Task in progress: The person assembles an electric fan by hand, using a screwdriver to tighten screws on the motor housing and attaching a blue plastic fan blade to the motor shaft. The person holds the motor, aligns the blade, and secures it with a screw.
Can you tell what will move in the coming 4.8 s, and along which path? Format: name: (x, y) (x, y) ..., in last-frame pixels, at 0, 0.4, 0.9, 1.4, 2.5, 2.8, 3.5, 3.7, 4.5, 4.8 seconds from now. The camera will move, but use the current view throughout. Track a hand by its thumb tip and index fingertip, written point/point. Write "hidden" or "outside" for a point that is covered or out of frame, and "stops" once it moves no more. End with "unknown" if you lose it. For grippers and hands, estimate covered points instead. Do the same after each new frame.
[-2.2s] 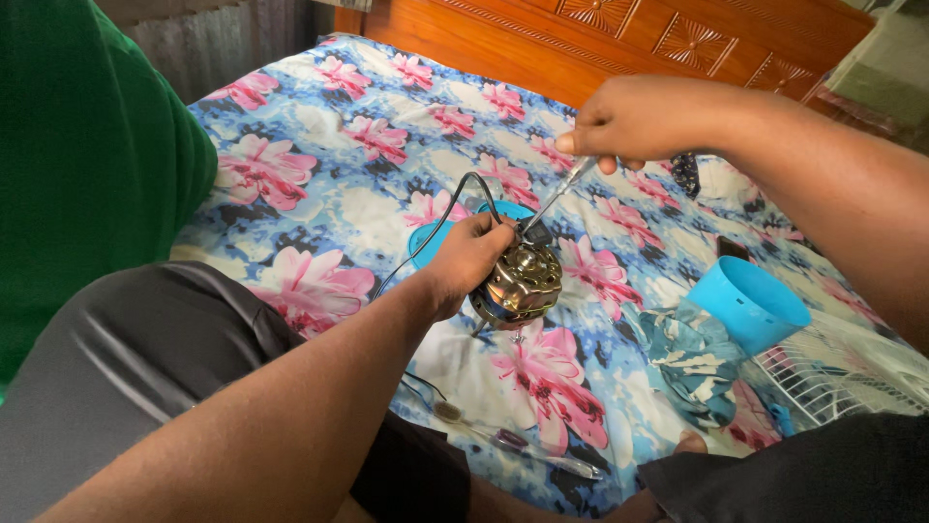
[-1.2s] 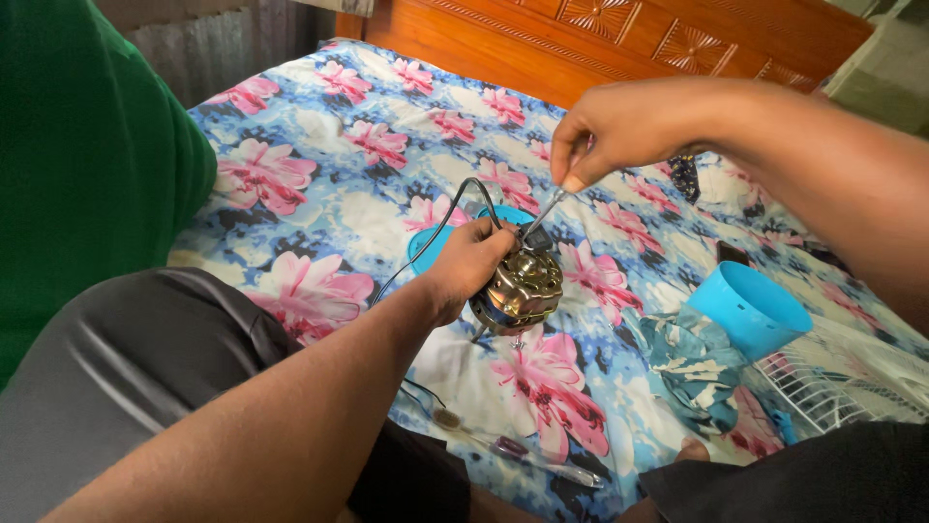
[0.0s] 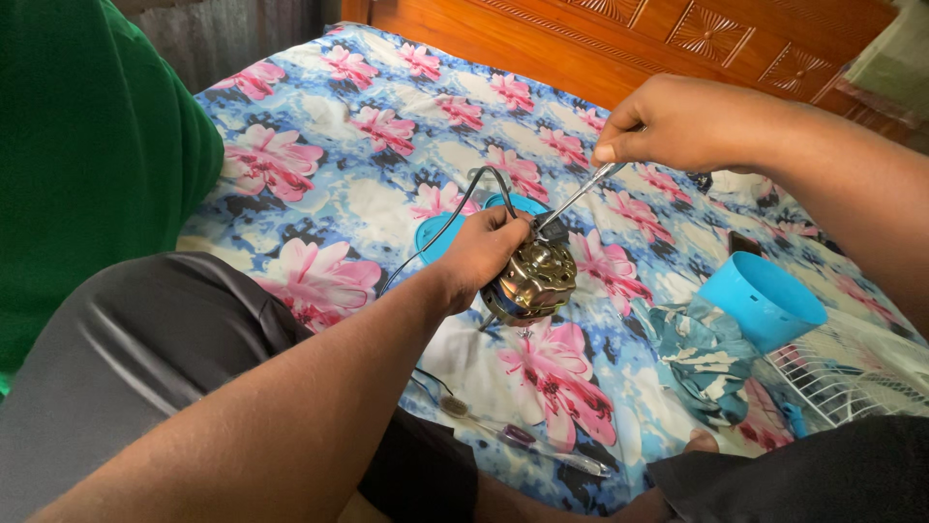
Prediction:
clear-handled screwdriver: (584, 189) (579, 178) (580, 173) (576, 170) (572, 181) (573, 176) (566, 196) (574, 186) (567, 200) (561, 198)
right hand: (602, 158)/(606, 151) (594, 180)/(582, 163) (599, 171)/(585, 154) (593, 169)/(579, 154) (562, 168)/(558, 150) (577, 181)/(563, 169) (575, 185)/(593, 180) (565, 173)/(600, 188) (547, 240)/(565, 227) (549, 235)/(551, 230)

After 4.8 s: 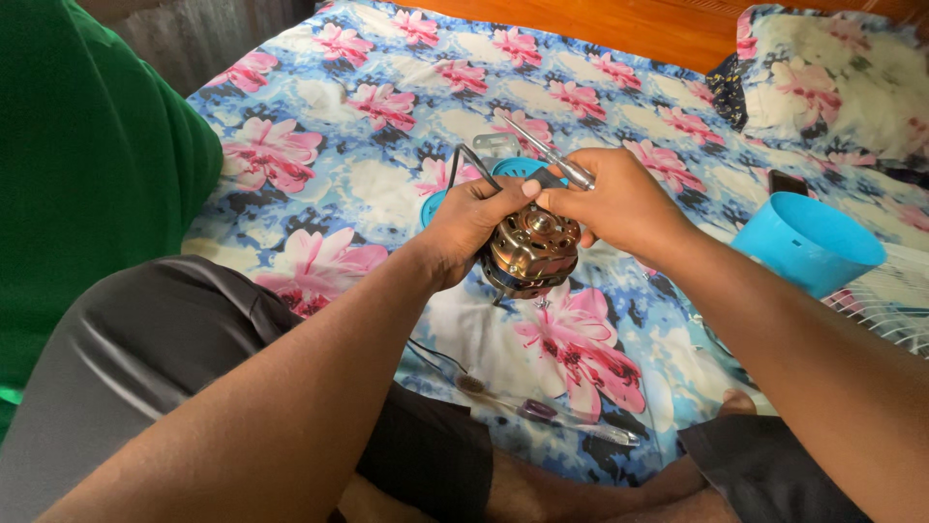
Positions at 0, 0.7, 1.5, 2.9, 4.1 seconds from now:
clear-handled screwdriver: (552, 157) (545, 155) (538, 154) (586, 158) (551, 149)
left hand: (529, 187)/(538, 195) (529, 182)/(532, 197) (530, 180)/(539, 198) (524, 209)/(525, 186) (524, 213)/(520, 182)
right hand: (542, 199)/(545, 193) (542, 198)/(538, 183) (539, 195)/(545, 164) (608, 166)/(584, 149) (559, 134)/(564, 134)

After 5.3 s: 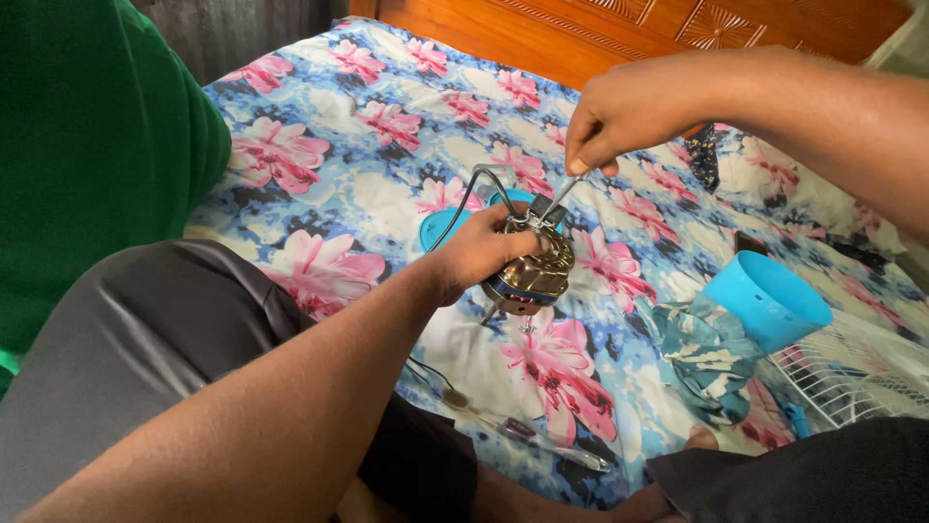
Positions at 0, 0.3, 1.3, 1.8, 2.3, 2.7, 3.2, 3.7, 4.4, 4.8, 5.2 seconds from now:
metal fan motor with shaft and cord: (531, 269) (533, 271) (525, 269) (540, 285) (537, 268) (540, 277) (542, 274) (530, 263) (522, 251) (515, 249) (509, 249)
clear-handled screwdriver: (570, 186) (566, 180) (560, 196) (597, 197) (587, 222) (573, 202) (575, 199) (633, 311) (615, 325) stops
clear and purple toothbrush: (521, 429) (521, 429) (521, 429) (521, 429) (521, 429) (521, 429) (521, 429) (521, 429) (553, 430) (598, 386) (598, 386)
teal and white cloth rag: (703, 353) (703, 353) (703, 353) (703, 353) (703, 353) (703, 353) (703, 353) (703, 353) (703, 353) (703, 353) (725, 377)
left hand: (541, 245)/(541, 219) (541, 253)/(539, 224) (538, 246)/(530, 214) (554, 267)/(561, 237) (546, 249)/(546, 219) (555, 254)/(554, 222) (556, 251)/(554, 218) (538, 224)/(519, 207) (515, 205)/(539, 236) (512, 206)/(531, 227) (503, 206)/(528, 223)
right hand: (578, 176)/(577, 171) (564, 170)/(587, 173) (570, 192)/(573, 207) (591, 202)/(601, 215) (567, 224)/(566, 222) (566, 229)/(561, 214) (563, 226)/(557, 208) (612, 302)/(613, 305) (503, 424)/(501, 408) (644, 300)/(642, 302) (674, 339)/(671, 337)

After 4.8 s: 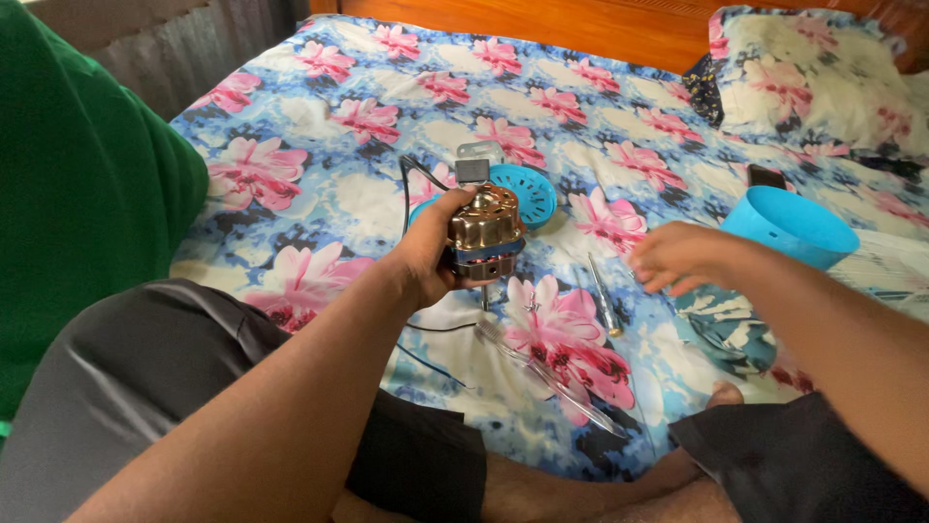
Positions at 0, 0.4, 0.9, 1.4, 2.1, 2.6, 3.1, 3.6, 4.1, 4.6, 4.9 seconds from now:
metal fan motor with shaft and cord: (483, 234) (476, 234) (470, 231) (481, 228) (443, 189) (486, 275) (502, 308) (539, 287) (515, 311) (499, 292) (501, 293)
blue slotted round motor cover: (524, 196) (524, 196) (524, 196) (512, 199) (634, 118) (540, 183) (529, 237) (564, 219) (523, 231) (521, 210) (522, 211)
teal and white cloth rag: (724, 324) (724, 330) (688, 359) (656, 352) stops
left hand: (470, 190)/(497, 208) (460, 191)/(493, 204) (448, 194)/(486, 207) (510, 228)/(497, 194) (385, 176)/(444, 163) (439, 249)/(513, 230) (457, 263)/(534, 250) (496, 234)/(541, 288) (486, 217)/(539, 233) (493, 198)/(539, 215) (485, 204)/(534, 229)
right hand: (638, 261)/(637, 264) (679, 296)/(677, 294) (597, 319)/(617, 329) (548, 246)/(547, 206) (677, 124)/(644, 122) (604, 163)/(576, 168) (549, 197)/(534, 195) (604, 142)/(586, 157) (533, 227)/(524, 182) (559, 228)/(547, 178) (563, 229)/(544, 181)

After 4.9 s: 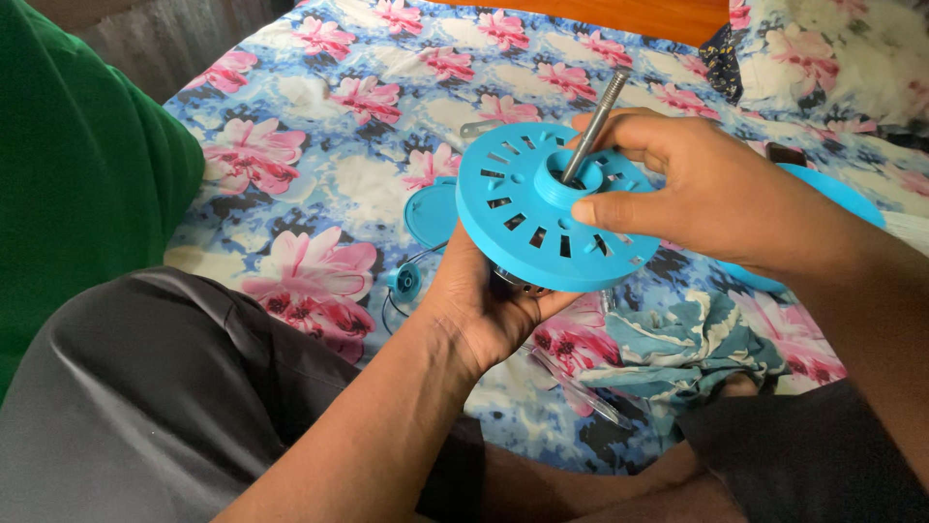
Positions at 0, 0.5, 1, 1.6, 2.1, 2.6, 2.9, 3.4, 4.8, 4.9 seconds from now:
metal fan motor with shaft and cord: (515, 285) (519, 289) (520, 291) (516, 292) (501, 289) (496, 277) (502, 280) (502, 284) (514, 299) (517, 300)
blue slotted round motor cover: (560, 203) (559, 207) (558, 212) (556, 214) (546, 214) (523, 197) (535, 197) (535, 209) (556, 223) (557, 224)
left hand: (499, 186)/(553, 214) (506, 188)/(553, 214) (508, 192)/(555, 215) (508, 194)/(553, 221) (487, 179)/(541, 199) (465, 179)/(510, 194) (478, 179)/(523, 197) (478, 180)/(529, 194) (500, 192)/(546, 217) (502, 192)/(548, 219)
right hand: (588, 217)/(567, 162) (597, 222)/(561, 165) (593, 222)/(564, 166) (588, 227)/(564, 172) (700, 112)/(684, 73) (650, 261)/(648, 248) (652, 273)/(661, 271) (665, 140)/(661, 148) (616, 208)/(606, 188) (616, 209)/(605, 189)

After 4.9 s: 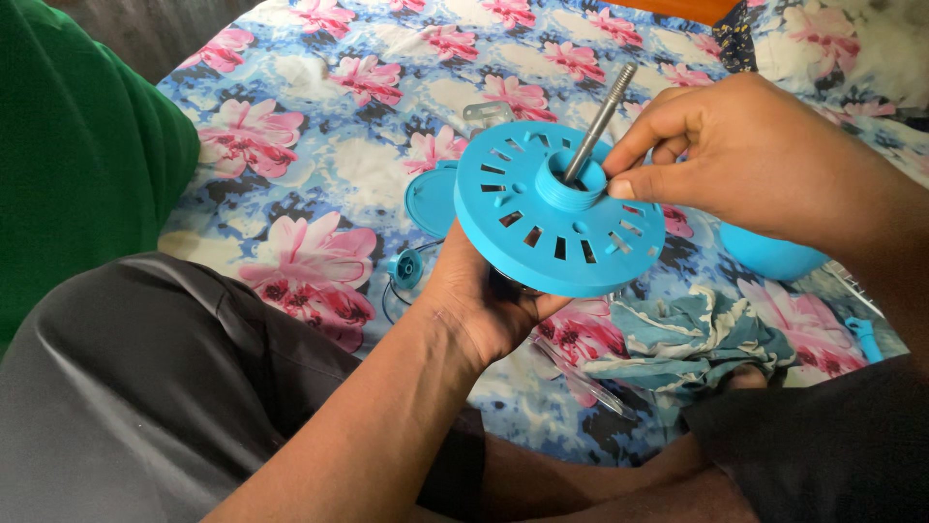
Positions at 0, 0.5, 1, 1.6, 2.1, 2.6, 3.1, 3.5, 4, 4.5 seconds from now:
right hand: (622, 192)/(611, 172) (622, 200)/(621, 182) (624, 194)/(622, 179) (636, 202)/(631, 186) (622, 201)/(621, 186) (631, 190)/(647, 194) (628, 200)/(629, 193) (619, 203)/(614, 186) (618, 202)/(621, 189) (617, 192)/(610, 185)

